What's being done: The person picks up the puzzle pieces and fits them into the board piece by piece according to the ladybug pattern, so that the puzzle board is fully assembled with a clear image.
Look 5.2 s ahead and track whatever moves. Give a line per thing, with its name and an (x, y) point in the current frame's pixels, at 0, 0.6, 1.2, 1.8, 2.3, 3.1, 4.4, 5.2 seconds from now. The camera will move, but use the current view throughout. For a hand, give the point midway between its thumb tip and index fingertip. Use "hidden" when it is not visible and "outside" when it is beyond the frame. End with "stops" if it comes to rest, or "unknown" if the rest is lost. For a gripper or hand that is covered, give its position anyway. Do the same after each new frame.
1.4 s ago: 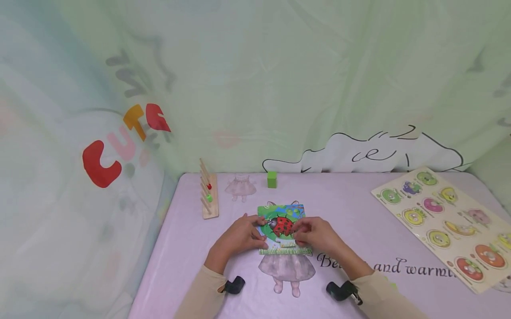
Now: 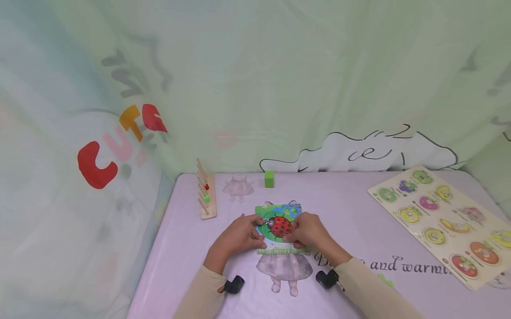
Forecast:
left hand: (276, 243) (280, 243) (288, 238) (288, 244) stops
right hand: (301, 239) (301, 239) (301, 245) (300, 243) (297, 240) (297, 238) (361, 258) (381, 265)

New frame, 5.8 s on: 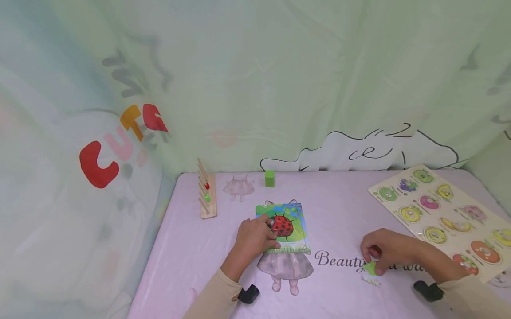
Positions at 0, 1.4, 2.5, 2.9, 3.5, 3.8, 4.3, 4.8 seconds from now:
green and white puzzle corner piece: (371, 272) (330, 242) (300, 241) stops
left hand: (289, 243) (289, 243) (289, 243) (289, 243) (289, 242) (289, 243) (289, 241) (302, 241)
right hand: (383, 266) (340, 237) (313, 233) (313, 235) (313, 236) (313, 235) (309, 236) (308, 237)

